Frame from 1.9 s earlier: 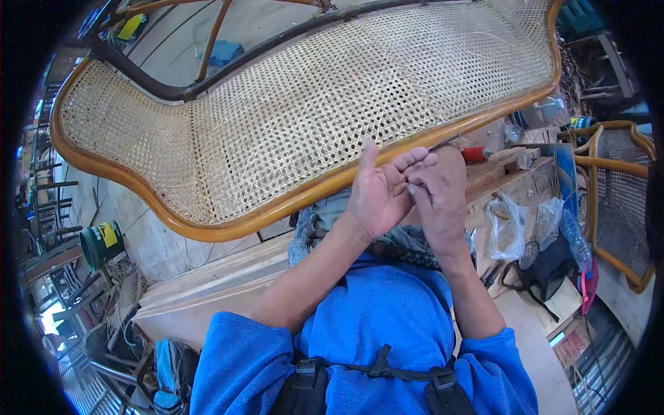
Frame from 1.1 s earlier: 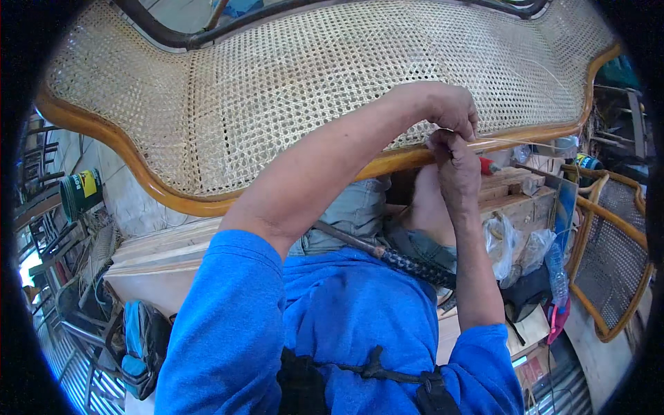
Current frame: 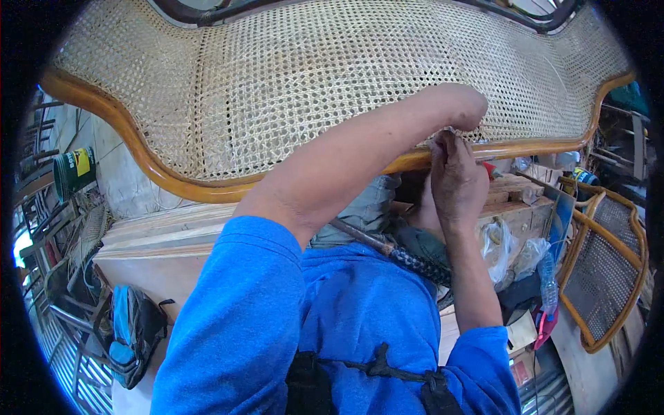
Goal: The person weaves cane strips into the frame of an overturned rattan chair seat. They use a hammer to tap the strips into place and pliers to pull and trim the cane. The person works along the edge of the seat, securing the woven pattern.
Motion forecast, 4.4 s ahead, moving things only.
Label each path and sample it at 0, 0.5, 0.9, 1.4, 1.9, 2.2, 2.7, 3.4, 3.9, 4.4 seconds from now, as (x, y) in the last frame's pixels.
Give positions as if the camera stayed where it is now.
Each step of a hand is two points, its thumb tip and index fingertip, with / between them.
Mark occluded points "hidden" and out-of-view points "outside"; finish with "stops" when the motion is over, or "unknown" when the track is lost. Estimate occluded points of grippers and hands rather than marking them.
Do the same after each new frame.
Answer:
hammer with black wrapped handle: (382, 247) (382, 247) (382, 247) (382, 247) (382, 247) (390, 252) (466, 215) (458, 209) (470, 219) (460, 212)
long thin cane strip: hidden (516, 149) (546, 186) (561, 169) (526, 151) (524, 156) (522, 151) (520, 145) hidden hidden
left hand: (466, 122)/(464, 121) (478, 139)/(479, 140) (480, 152)/(480, 149) (477, 150)/(481, 150) (478, 141)/(481, 138) (476, 146)/(476, 140) (479, 145)/(479, 139) (483, 144)/(482, 139) (430, 121)/(413, 113) (331, 113)/(329, 116)
right hand: (440, 148)/(442, 138) (436, 146)/(440, 140) (445, 155)/(453, 144) (445, 159)/(444, 147) (439, 154)/(447, 138) (385, 269)/(394, 241) (461, 228)/(461, 226) (452, 222)/(456, 216) (452, 237)/(459, 226) (446, 222)/(446, 218)

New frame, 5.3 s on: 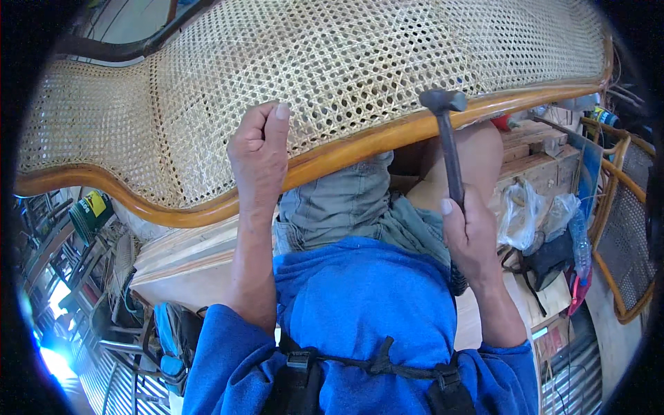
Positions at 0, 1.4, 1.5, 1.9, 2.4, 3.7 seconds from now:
hammer with black wrapped handle: (455, 190) (442, 194) (443, 196) (446, 195) (440, 195) (437, 197)
right hand: (444, 204)/(449, 204) (436, 200)/(441, 201) (434, 201)/(440, 202) (432, 206)/(438, 208) (432, 202)/(438, 201) (421, 209)/(426, 208)

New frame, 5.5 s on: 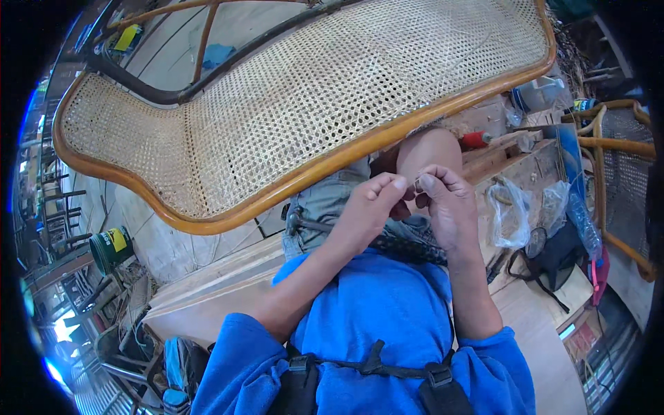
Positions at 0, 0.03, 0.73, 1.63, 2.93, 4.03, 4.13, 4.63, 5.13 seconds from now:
short bent cane piece: (414, 187) (413, 186) (407, 164) (399, 111) (388, 115) (393, 115) (393, 115) (388, 118) (479, 191)
left hand: (403, 182)/(410, 191) (406, 184)/(413, 192) (400, 170)/(399, 167) (408, 98)/(411, 96) (413, 97)/(412, 97) (392, 96)/(386, 95) (393, 94)/(384, 93) (395, 96)/(386, 98) (418, 184)/(417, 173)
right hand: (424, 178)/(419, 173) (424, 179)/(419, 174) (414, 160)/(411, 162) (396, 125)/(397, 116) (391, 126)/(390, 120) (400, 123)/(397, 118) (400, 123)/(397, 119) (399, 131)/(393, 124) (488, 195)/(484, 192)

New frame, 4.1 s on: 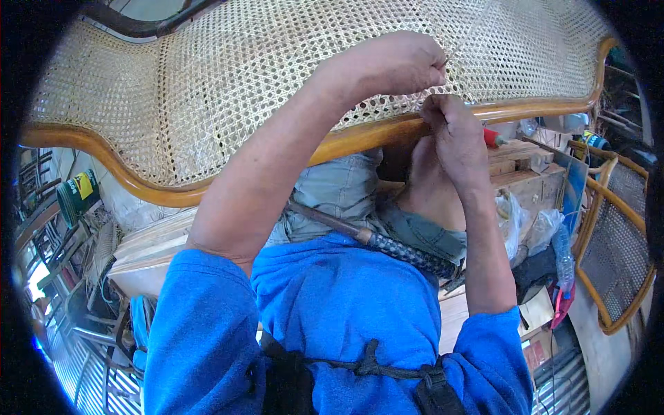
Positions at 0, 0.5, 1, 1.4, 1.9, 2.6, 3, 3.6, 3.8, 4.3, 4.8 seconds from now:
thin metal awl: hidden hidden hidden hidden hidden hidden hidden (519, 253) (538, 191) (489, 113) (485, 107)
long thin cane strip: (460, 48) (454, 54) hidden hidden hidden hidden hidden hidden hidden (374, 78) (369, 76)
short bent cane piece: (430, 100) (423, 101) (492, 210) hidden hidden hidden hidden hidden hidden hidden hidden
left hand: (443, 80)/(429, 73) (445, 83)/(429, 78) (446, 201)/(448, 188) (422, 193)/(424, 186) (393, 180)/(396, 175) (397, 178)/(398, 173) (464, 259)/(482, 250) (461, 245)/(458, 233) (459, 126)/(450, 109) (385, 93)/(384, 89) (380, 98)/(380, 93)
right hand: (436, 113)/(432, 105) (432, 121)/(426, 110) (499, 217)/(496, 212) (498, 239)/(499, 236) (483, 274)/(481, 274) (448, 286)/(451, 283) (461, 313)/(459, 308) (549, 257)/(525, 236) (596, 208)/(574, 188) (559, 102)/(519, 88) (549, 88)/(508, 80)

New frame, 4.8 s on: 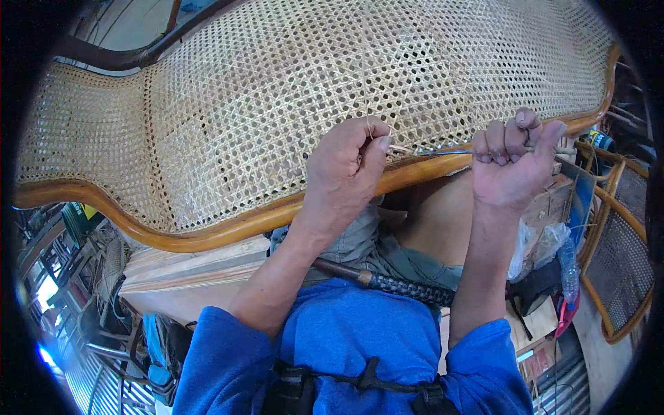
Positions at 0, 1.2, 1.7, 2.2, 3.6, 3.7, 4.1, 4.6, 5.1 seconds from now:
thin metal awl: (496, 153) (463, 96) (484, 130) (479, 134) (461, 128) (458, 134) (454, 124) (429, 159) (413, 157)
long thin cane strip: (369, 118) (372, 87) (371, 86) (372, 87) (379, 81) (379, 81) (379, 88) (381, 79) (374, 86)
right hand: (567, 131)/(525, 124) (476, 37)/(443, 65) (546, 85)/(483, 98) (548, 86)/(494, 102) (492, 65)/(456, 88) (539, 62)/(489, 86) (536, 38)/(503, 85) (511, 155)/(469, 166) (484, 118)/(448, 134)

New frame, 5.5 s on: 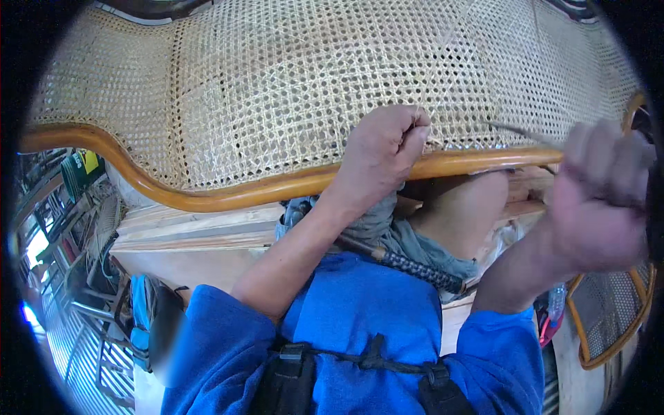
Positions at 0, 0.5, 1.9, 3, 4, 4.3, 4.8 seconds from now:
thin metal awl: (555, 143) (534, 147) hidden hidden hidden hidden hidden
long thin cane strip: (425, 88) (409, 114) (420, 126) (465, 163) (530, 152) (560, 165) (566, 162)
left hand: (422, 131)/(421, 123) (413, 127)/(413, 121) (399, 112)/(397, 107) (485, 246)/(492, 204) (491, 146)/(491, 135) (478, 124)/(478, 121) (481, 123)/(475, 120)
right hand: (612, 105)/(584, 146) (621, 137)/(581, 146) (497, 267)/(499, 262) (490, 251)/(492, 245) (463, 158)/(466, 149) (459, 147)/(458, 139) (452, 149)/(455, 142)

